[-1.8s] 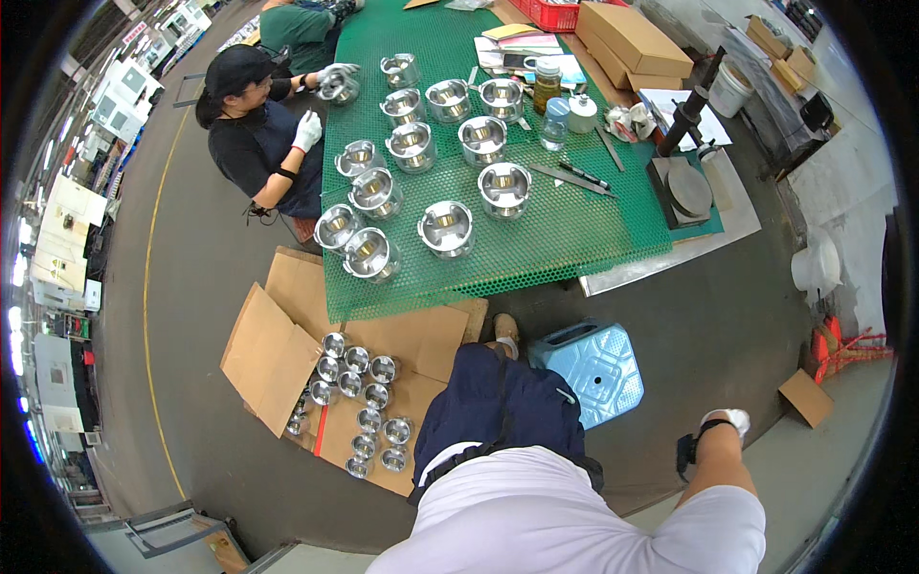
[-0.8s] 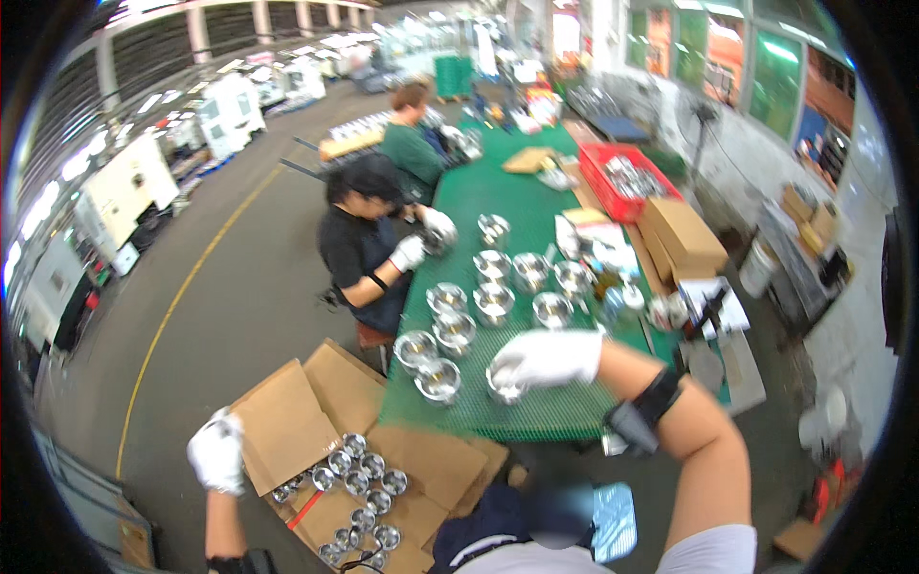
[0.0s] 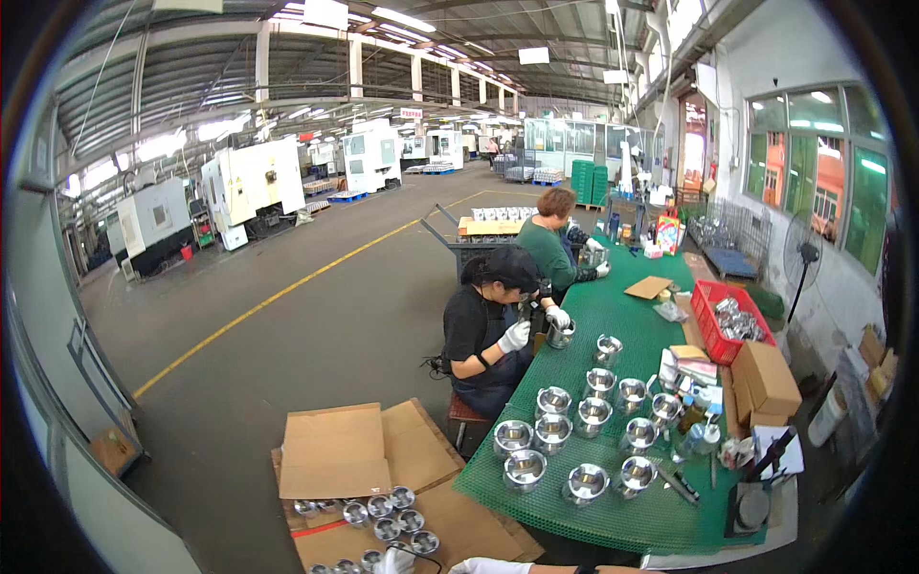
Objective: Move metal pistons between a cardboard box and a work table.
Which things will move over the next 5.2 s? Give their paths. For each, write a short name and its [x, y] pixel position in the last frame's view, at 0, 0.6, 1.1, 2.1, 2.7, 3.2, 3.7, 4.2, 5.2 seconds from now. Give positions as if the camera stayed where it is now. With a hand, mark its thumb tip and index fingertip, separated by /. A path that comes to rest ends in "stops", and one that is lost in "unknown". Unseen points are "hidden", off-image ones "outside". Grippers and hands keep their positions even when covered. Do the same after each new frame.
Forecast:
left hand: [402, 536]/[416, 533] outside outside outside [163, 564]/[166, 567] [172, 517]/[177, 518] [172, 481]/[174, 486] [238, 430]/[235, 431] [279, 416]/[284, 432]
right hand: outside outside outside outside outside outside [268, 494]/[270, 499] [284, 455]/[287, 459] [286, 466]/[285, 470]

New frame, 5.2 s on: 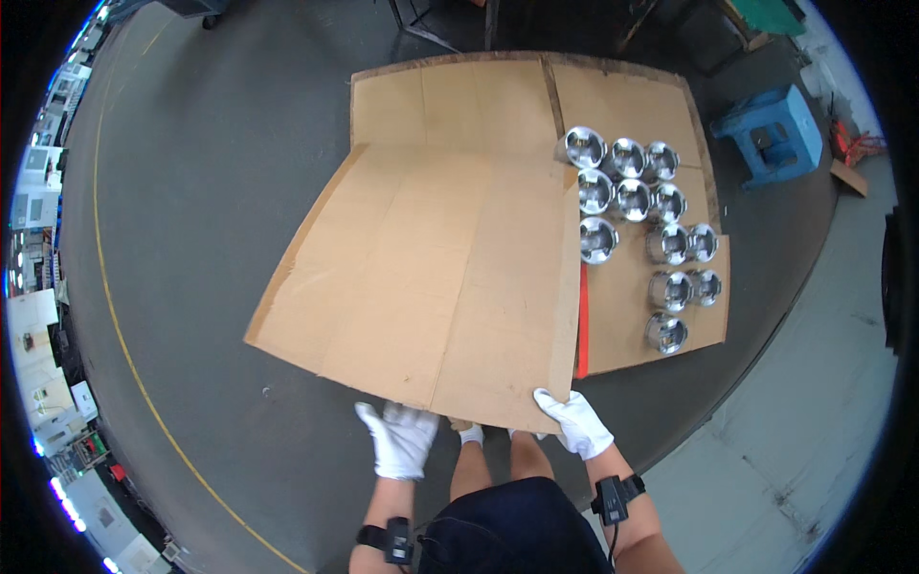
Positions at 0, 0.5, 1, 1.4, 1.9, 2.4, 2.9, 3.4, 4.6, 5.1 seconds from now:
brown cardboard sheet: [431, 280] [378, 190] [395, 122] [446, 164] [448, 125] stops
pair of metal pistons: hidden [382, 330] [382, 330] [382, 330] [395, 323] [388, 331] [364, 470] hidden [863, 334] [875, 270]
pair of metal pistons: hidden [431, 318] [431, 318] [431, 318] [436, 312] [429, 317] [441, 401] [705, 537] [850, 433] [876, 340]
left hand: [358, 405]/[398, 393] [257, 243]/[271, 228] [314, 147]/[335, 149] [404, 267]/[395, 269] [403, 343]/[416, 325] [411, 328]/[395, 319] [370, 476]/[373, 466] [342, 546]/[344, 549] [843, 324]/[844, 303] [859, 267]/[856, 251]
right hand: [539, 394]/[532, 395] [567, 238]/[546, 237] [583, 121]/[581, 129] [587, 227]/[590, 226] [455, 326]/[436, 315] [444, 322]/[444, 313] [440, 405]/[443, 396] [671, 520]/[667, 504] [837, 435]/[841, 426] [871, 335]/[869, 335]

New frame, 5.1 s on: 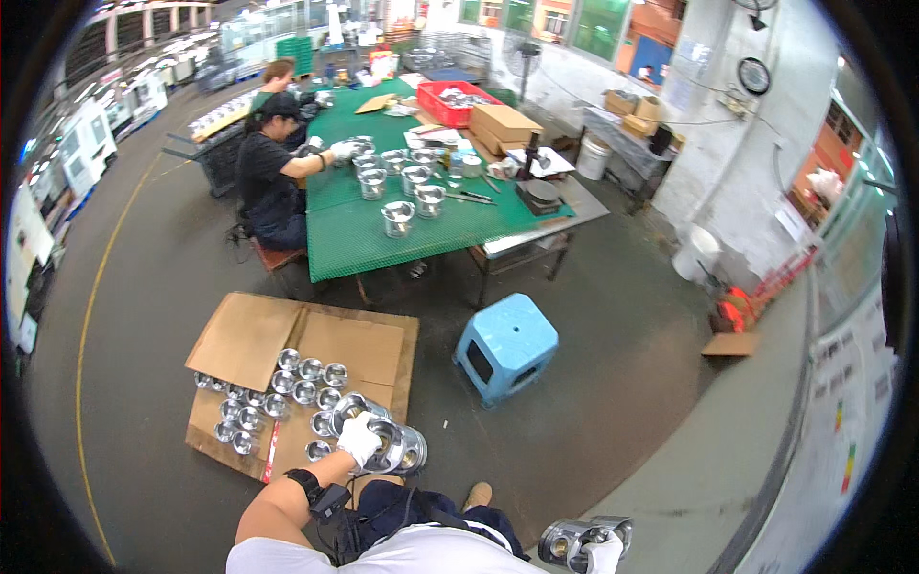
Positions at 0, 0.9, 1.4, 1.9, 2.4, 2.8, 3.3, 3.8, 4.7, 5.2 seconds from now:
pair of metal pistons: [378, 435] [333, 402] [364, 366] [331, 293] [338, 243] [349, 230] [351, 236] [355, 219] stops
pair of metal pistons: [586, 544] [424, 271] [341, 201] [343, 204] [337, 184] stops
left hand: [383, 438]/[381, 425] [341, 413]/[333, 404] [374, 388]/[370, 380] [361, 315]/[359, 309] [345, 262]/[349, 258] [355, 244]/[356, 245] [355, 252]/[361, 251] [352, 242]/[348, 230] [442, 468]/[439, 473] [389, 465]/[386, 466]
right hand: [590, 539]/[588, 538] [428, 280]/[416, 272] [342, 203]/[333, 203] [338, 202]/[340, 196] [367, 170]/[359, 165] [402, 190]/[397, 191] [404, 206]/[397, 204] [416, 239]/[413, 247] [387, 333]/[381, 342] [427, 313]/[429, 315]

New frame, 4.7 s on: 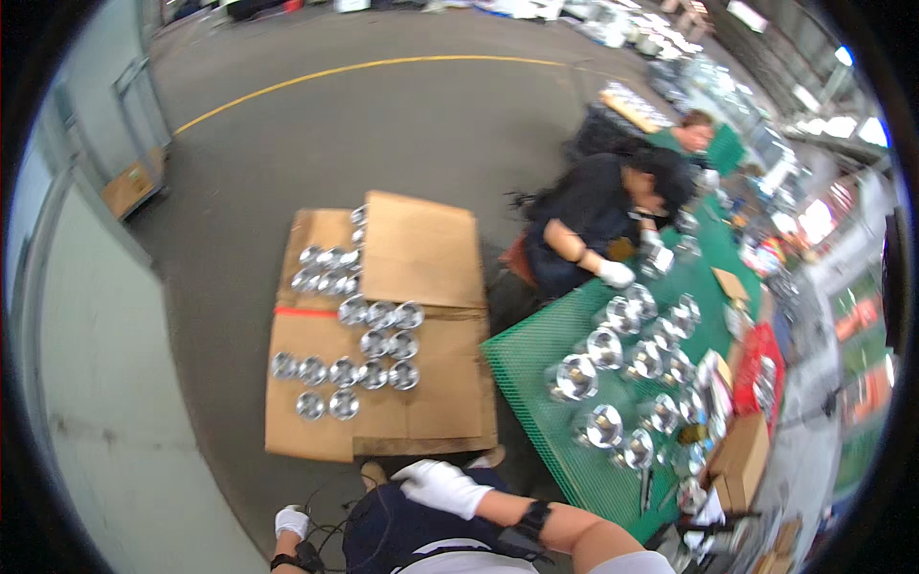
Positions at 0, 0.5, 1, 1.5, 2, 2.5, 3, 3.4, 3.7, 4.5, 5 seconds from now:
pair of metal pistons: [320, 257] [320, 257] [320, 257] [320, 257] [320, 257] [320, 257] [320, 257] [320, 257] [320, 257] [311, 264] [276, 238]
pair of metal pistons: [317, 281] [317, 281] [317, 281] [317, 281] [317, 281] [317, 281] [317, 281] [317, 281] [317, 281] [293, 302] [212, 322]
left hand: [303, 515]/[300, 510] [287, 469]/[288, 464] [245, 515]/[242, 514] [176, 495]/[179, 494] [135, 441]/[139, 441] [125, 265]/[128, 266] [206, 185]/[212, 186] [246, 197]/[254, 200] [279, 239]/[289, 247] [305, 275]/[315, 272] [270, 240]/[272, 245]
right hand: [408, 487]/[399, 477] [476, 487]/[478, 485] [446, 457]/[449, 467] [340, 482]/[357, 500] [335, 454]/[350, 453] [242, 360]/[251, 373] [224, 318]/[232, 336] [258, 276]/[281, 280] [283, 289]/[303, 281] [287, 300]/[298, 308] [202, 324]/[207, 324]

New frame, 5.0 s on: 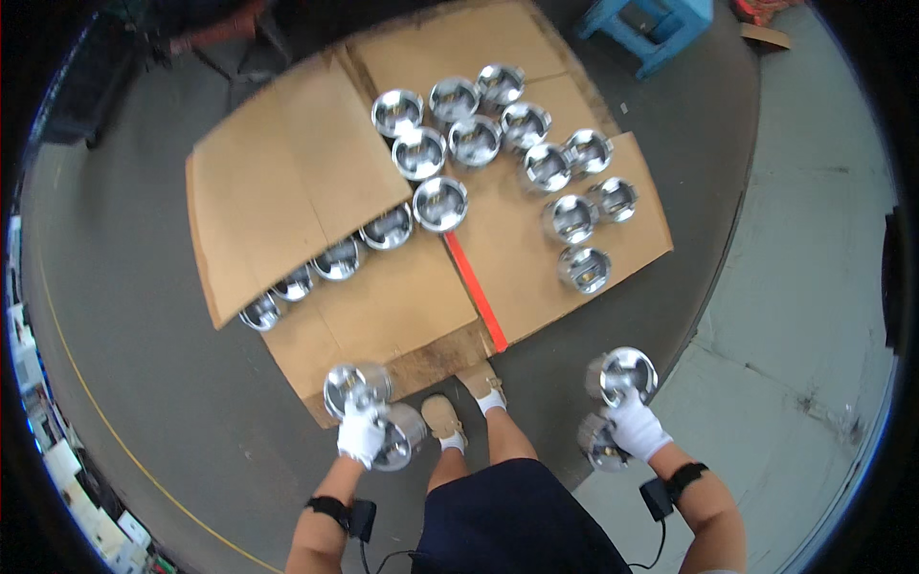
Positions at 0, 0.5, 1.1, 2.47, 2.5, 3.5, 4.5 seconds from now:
pair of metal pistons: [373, 413] [374, 535] [715, 419] [791, 79] [791, 77] hidden hidden
pair of metal pistons: [616, 408] [744, 504] [844, 358] outside outside hidden hidden
left hand: [381, 422]/[386, 412] [377, 531]/[377, 522] [690, 419]/[677, 396] [773, 98]/[762, 89] [770, 93]/[759, 84] outside outside
right hand: [613, 421]/[605, 416] [733, 520]/[735, 507] [844, 372]/[849, 357] unknown

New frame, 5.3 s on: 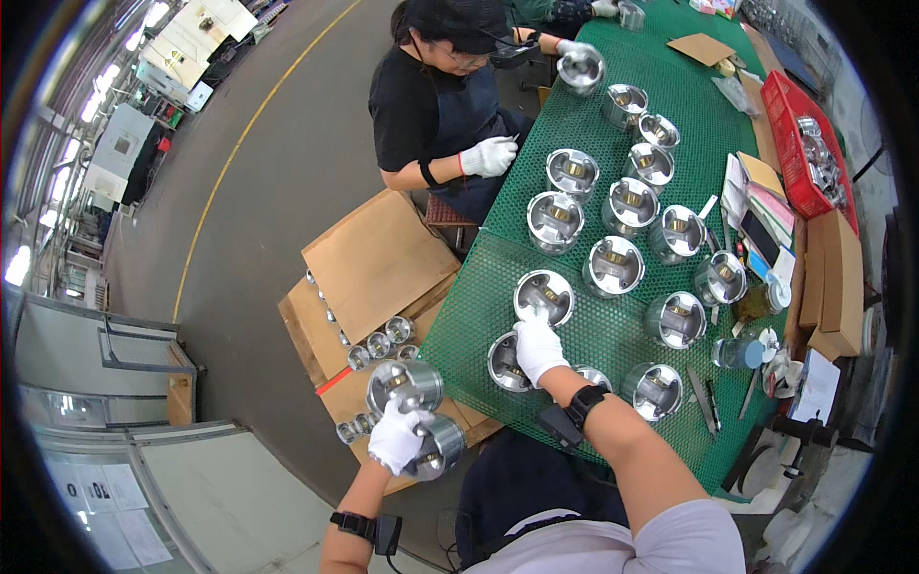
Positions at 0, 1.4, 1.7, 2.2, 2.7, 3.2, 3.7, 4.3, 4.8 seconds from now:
pair of metal pistons: [528, 330] [531, 329] [526, 327] [529, 312] [548, 325] [548, 325] [548, 325] hidden hidden
pair of metal pistons: [416, 418] [478, 304] [475, 309] [480, 305] [480, 305] [480, 305] [480, 305] hidden hidden
left hand: [420, 429]/[428, 418] [493, 318]/[484, 279] [479, 325]/[489, 312] [372, 448]/[371, 438] [387, 527]/[386, 519] outside outside/[328, 573] [297, 536]/[297, 533] [230, 476]/[232, 472]
right hand: [515, 334]/[525, 313] [522, 331]/[525, 323] [513, 325]/[519, 317] [520, 328]/[531, 312] [450, 461]/[446, 452] [473, 500]/[474, 495] [406, 513]/[413, 504] [367, 478]/[375, 474] [247, 416]/[253, 414]

